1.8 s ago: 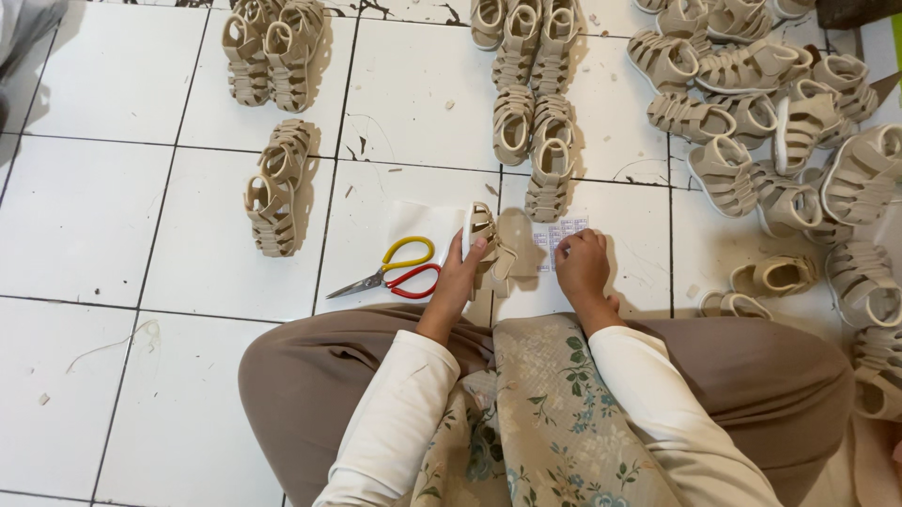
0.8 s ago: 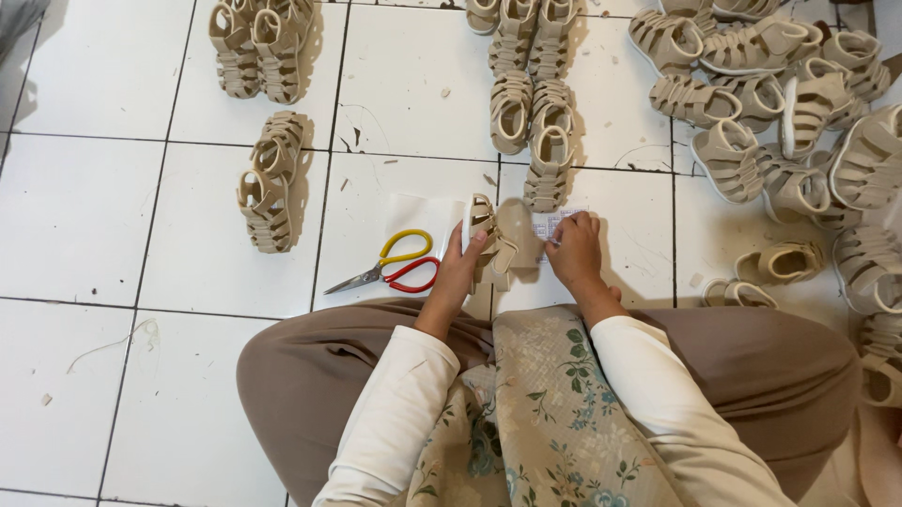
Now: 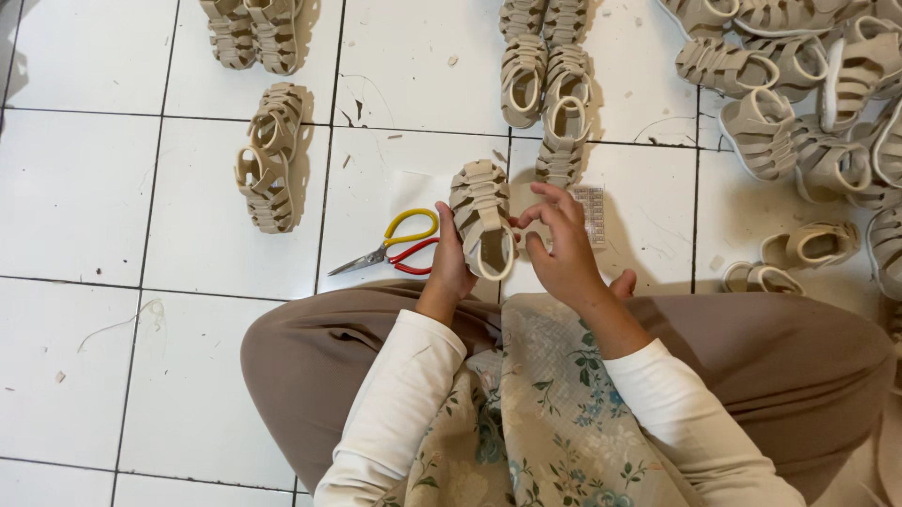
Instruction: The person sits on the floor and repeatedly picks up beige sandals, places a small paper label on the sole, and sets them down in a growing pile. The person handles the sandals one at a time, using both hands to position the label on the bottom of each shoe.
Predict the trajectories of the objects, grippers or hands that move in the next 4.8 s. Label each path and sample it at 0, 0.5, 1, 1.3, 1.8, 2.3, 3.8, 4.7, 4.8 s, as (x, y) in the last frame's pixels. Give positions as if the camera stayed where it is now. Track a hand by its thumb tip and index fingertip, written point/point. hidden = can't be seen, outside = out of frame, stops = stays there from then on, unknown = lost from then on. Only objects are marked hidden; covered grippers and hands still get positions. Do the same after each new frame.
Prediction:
beige sandal with white sole: (483, 217) (492, 224) (491, 224) (492, 224) (490, 223) (487, 227) (456, 189) (509, 180) (508, 177)
left hand: (436, 202)/(502, 208) (449, 204)/(499, 199) (449, 204)/(498, 200) (450, 205)/(498, 202) (449, 203)/(497, 199) (445, 205)/(498, 205) (407, 194)/(444, 173) (495, 196)/(481, 187) (491, 200)/(475, 188)
right hand: (532, 238)/(524, 228) (525, 241)/(504, 220) (522, 239)/(508, 217) (523, 242)/(502, 221) (520, 240)/(507, 216) (521, 242)/(504, 236) (505, 255)/(503, 261) (531, 218)/(523, 211) (535, 215)/(527, 209)

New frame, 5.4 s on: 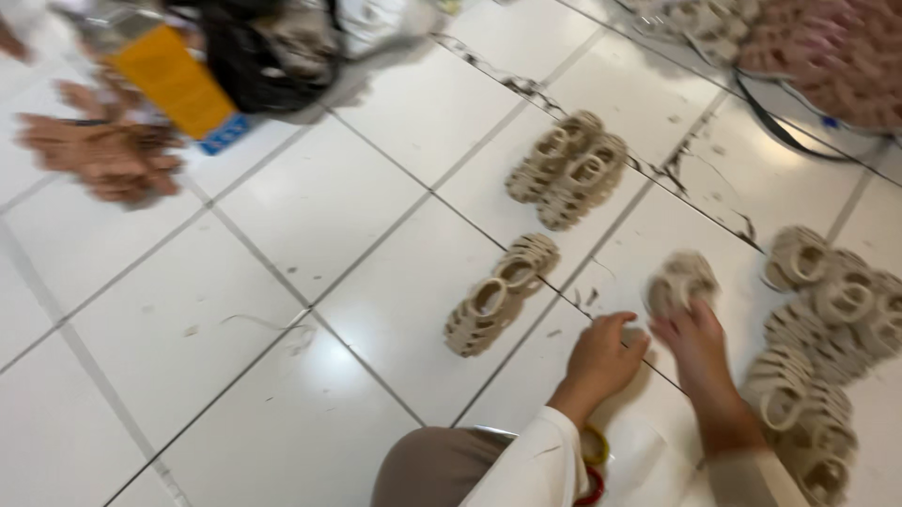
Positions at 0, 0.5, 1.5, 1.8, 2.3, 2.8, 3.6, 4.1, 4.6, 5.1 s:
beige sandal with white sole: (681, 286) (631, 179) (637, 200) stops
left hand: (649, 338)/(635, 318) (640, 312)/(629, 296) outside/(649, 482) outside outside outside outside outside outside outside
right hand: (673, 303)/(676, 303) (629, 191)/(632, 182) outside outside outside outside outside outside outside outside

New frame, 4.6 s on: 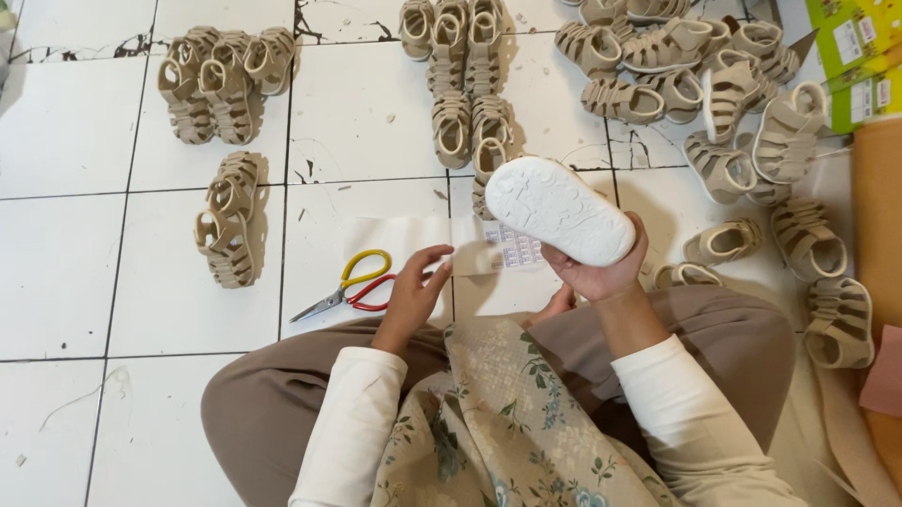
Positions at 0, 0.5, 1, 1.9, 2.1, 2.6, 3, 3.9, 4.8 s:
beige sandal with white sole: (560, 211) (448, 266) (393, 238) (403, 232) (408, 234) (422, 237) (424, 240) (434, 246) (422, 248)
left hand: (449, 265)/(451, 250) (415, 264)/(451, 248) (382, 233)/(382, 221) (374, 222)/(405, 210) (377, 223)/(411, 213) (391, 225)/(429, 218) (382, 225)/(431, 218) (394, 229)/(439, 221) (385, 236)/(432, 227)
right hand: (633, 211)/(569, 194) (471, 310)/(470, 281) (531, 233)/(530, 227) (496, 249)/(498, 231) (494, 245)/(496, 235) (491, 242)/(501, 233) (464, 251)/(456, 242) (461, 255)/(445, 237) (462, 264)/(428, 250)

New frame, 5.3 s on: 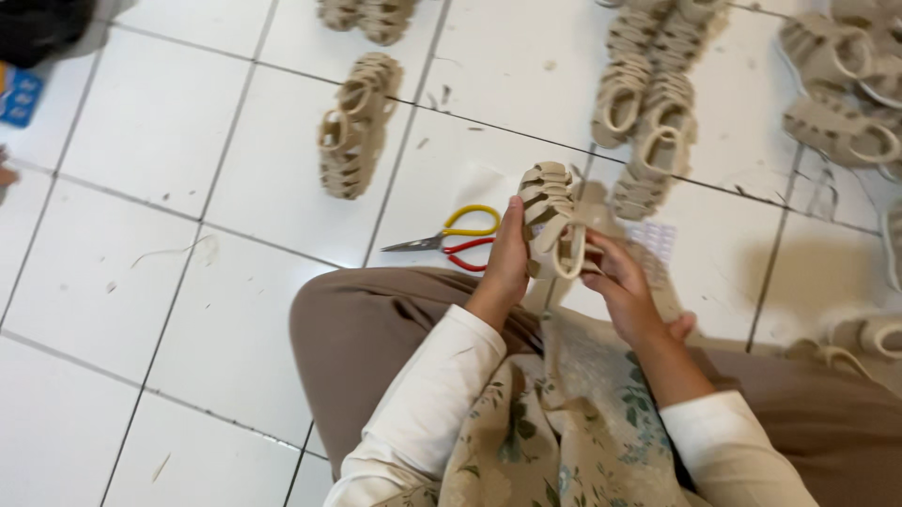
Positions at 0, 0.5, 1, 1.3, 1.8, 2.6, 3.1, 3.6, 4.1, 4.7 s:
beige sandal with white sole: (552, 218) (477, 146) (442, 77) (396, 42) (396, 88) (401, 103) stops
beige sandal with white sole: (867, 337) hidden hidden hidden hidden (881, 329) (851, 285) (535, 258) (523, 228) (519, 196)
beige sandal with white sole: (825, 358) hidden hidden hidden hidden (829, 352) (814, 338) (657, 305) (611, 222) (673, 209)
left hand: (513, 198)/(545, 193) (473, 134)/(466, 119) (435, 73)/(416, 74) (398, 55)/(371, 48) (296, 93)/(292, 77) (397, 147)/(402, 139) (526, 256)/(537, 250) (494, 216)/(563, 225) (477, 198)/(544, 192) (501, 201)/(480, 181)
right hand: (584, 278)/(581, 230) (511, 266)/(524, 195) (452, 93)/(448, 81) (411, 49)/(405, 37) (404, 121)/(390, 110) (811, 336)/(834, 324) (758, 315)/(791, 288) (604, 324)/(596, 254) (591, 253)/(620, 223) (685, 243)/(679, 209)

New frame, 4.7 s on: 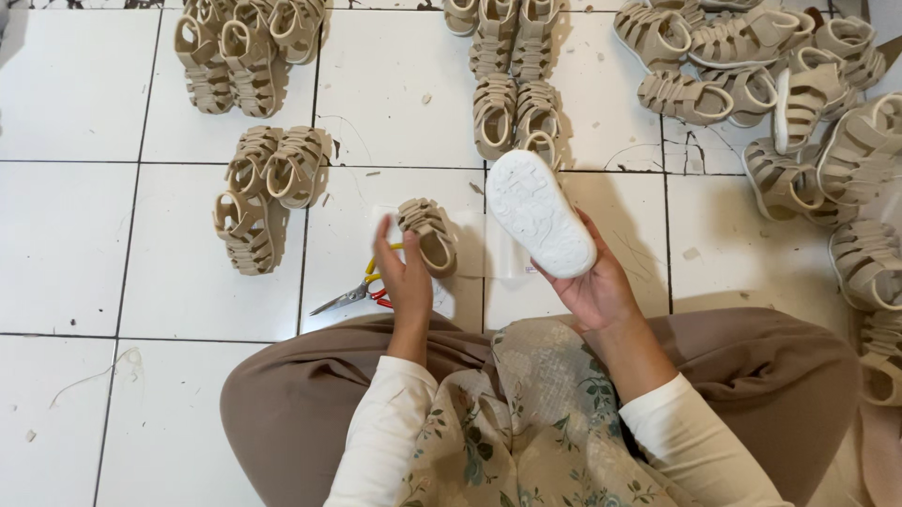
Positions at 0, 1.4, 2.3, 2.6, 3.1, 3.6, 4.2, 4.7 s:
beige sandal with white sole: (540, 214) (449, 228) (476, 254) (476, 253) (469, 251) (494, 257) (409, 234) (392, 171)
left hand: (414, 235)/(392, 220) (474, 258)/(411, 214) (442, 245)/(485, 237) (440, 245)/(486, 235) (434, 245)/(481, 236) (458, 246)/(491, 247) (382, 233)/(373, 211) (391, 204)/(351, 141)
right hand: (579, 233)/(566, 203) (542, 255)/(540, 247) (513, 272)/(495, 247) (512, 269)/(494, 245) (516, 279)/(480, 258) (505, 295)/(483, 272) (481, 284)/(462, 275) (446, 179)/(417, 190)

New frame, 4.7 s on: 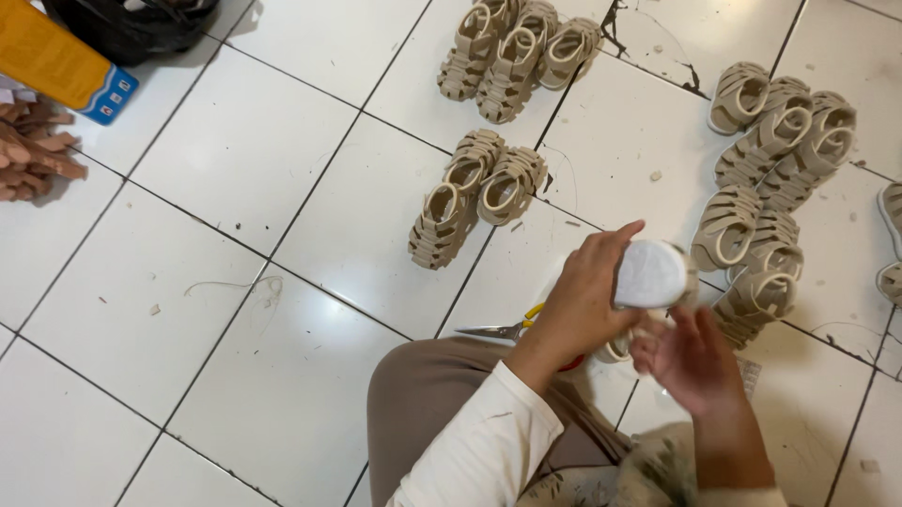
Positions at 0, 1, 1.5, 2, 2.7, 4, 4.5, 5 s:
beige sandal with white sole: (615, 342) (615, 342) (598, 308) (739, 362) (785, 402) (628, 364) (635, 367) (637, 370)
beige sandal with white sole: (654, 275) (475, 236) (467, 251) stops
left hand: (650, 315)/(642, 231) (425, 210)/(426, 181) (433, 221)/(438, 198) (578, 314)/(579, 301) outside (606, 345)/(639, 344) (620, 350)/(632, 337) (626, 352)/(629, 332)
right hand: (697, 304)/(651, 296) (466, 256)/(473, 248) (582, 330)/(604, 315) (794, 423)/(742, 383) (840, 473)/(792, 422) (781, 409)/(775, 396) (705, 392)/(737, 380) (706, 389)/(722, 382)

